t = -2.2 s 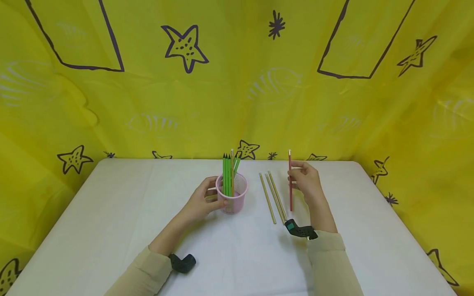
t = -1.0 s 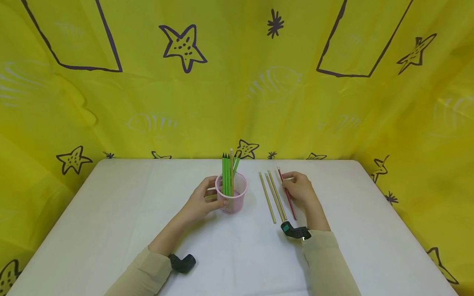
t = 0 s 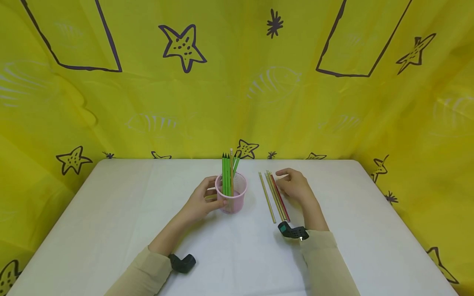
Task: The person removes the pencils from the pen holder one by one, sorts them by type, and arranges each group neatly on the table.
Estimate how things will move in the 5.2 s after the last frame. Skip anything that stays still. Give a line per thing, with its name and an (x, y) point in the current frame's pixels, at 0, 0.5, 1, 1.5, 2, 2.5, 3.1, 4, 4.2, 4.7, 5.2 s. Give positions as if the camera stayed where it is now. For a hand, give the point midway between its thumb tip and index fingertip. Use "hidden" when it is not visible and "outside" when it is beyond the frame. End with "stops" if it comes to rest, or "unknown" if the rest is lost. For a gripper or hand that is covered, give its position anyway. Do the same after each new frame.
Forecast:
yellow pencil: (232, 174) (232, 174) (232, 174) (228, 172) (228, 172) (238, 168) (247, 166) (290, 156) (286, 160) (288, 165) (293, 167)
right hand: (280, 178) (251, 170) (233, 177) (230, 179) (231, 176) (237, 173) (250, 166) (295, 147) (289, 150) (291, 152) (295, 154)

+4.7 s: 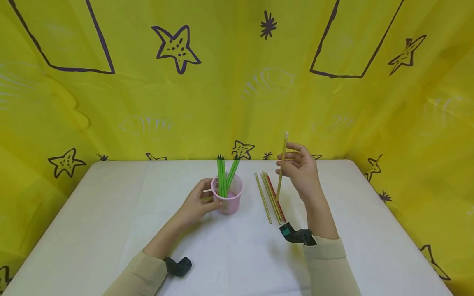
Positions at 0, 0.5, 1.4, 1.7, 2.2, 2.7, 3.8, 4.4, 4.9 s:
yellow pencil: (282, 166) (287, 168) (289, 181) (288, 186) (284, 195) (274, 189) stops
left hand: (223, 192) (223, 192) (223, 192) (223, 192) (223, 192) (224, 192) (219, 173) (225, 174) (220, 172)
right hand: (286, 153) (290, 154) (290, 166) (289, 170) (286, 178) (285, 180) (236, 193) stops

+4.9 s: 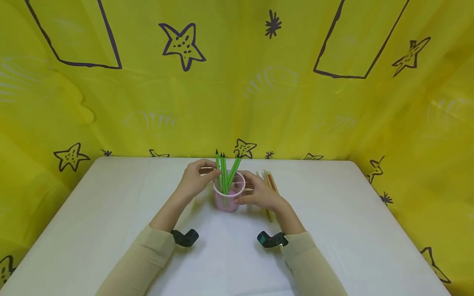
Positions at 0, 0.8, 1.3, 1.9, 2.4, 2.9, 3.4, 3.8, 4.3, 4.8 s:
green pencil: (219, 173) (204, 165) (186, 164) (163, 186) (166, 192) (166, 192) (168, 195) (169, 196) stops
left hand: (222, 170) (207, 161) (193, 156) (171, 173) (174, 177) (172, 178) (173, 180) (173, 181) (181, 169) (210, 165)

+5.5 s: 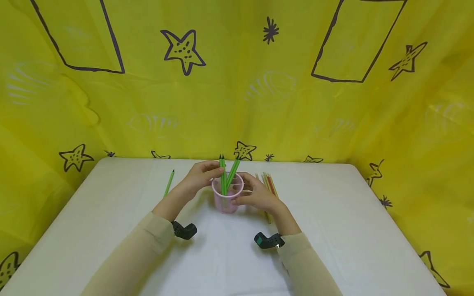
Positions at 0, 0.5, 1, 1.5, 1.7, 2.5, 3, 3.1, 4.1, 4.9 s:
green pencil: (223, 177) (219, 178) (216, 178) (210, 169) (208, 166) (192, 162) (182, 170) (180, 171) (176, 183) (174, 185)
left hand: (227, 169) (222, 170) (218, 170) (212, 159) (209, 156) (193, 146) (184, 153) (184, 154) (181, 165) (182, 169)

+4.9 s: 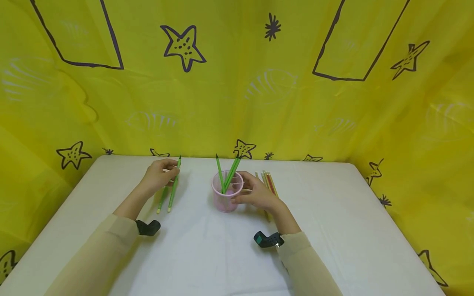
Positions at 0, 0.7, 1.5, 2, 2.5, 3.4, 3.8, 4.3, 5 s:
green pencil: (175, 184) (175, 187) (166, 199) stops
green pencil: (221, 175) (221, 175) (221, 175) (221, 175) (221, 176) (216, 174) (213, 169) (207, 162) (196, 162)
left hand: (182, 167) (182, 173) (191, 172) (214, 170) (222, 168) (219, 165) (215, 159) (208, 150) (198, 147)

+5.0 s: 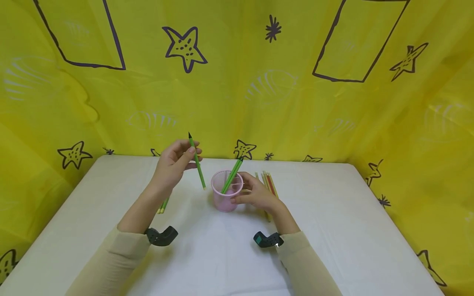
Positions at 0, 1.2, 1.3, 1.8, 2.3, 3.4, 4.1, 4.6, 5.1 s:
green pencil: (197, 162) (183, 180) (182, 181) (182, 185) (181, 186) (178, 190) (193, 194) stops
left hand: (199, 147) (188, 165) (188, 165) (189, 170) (184, 170) (183, 172) (195, 167) (216, 162) (235, 161)

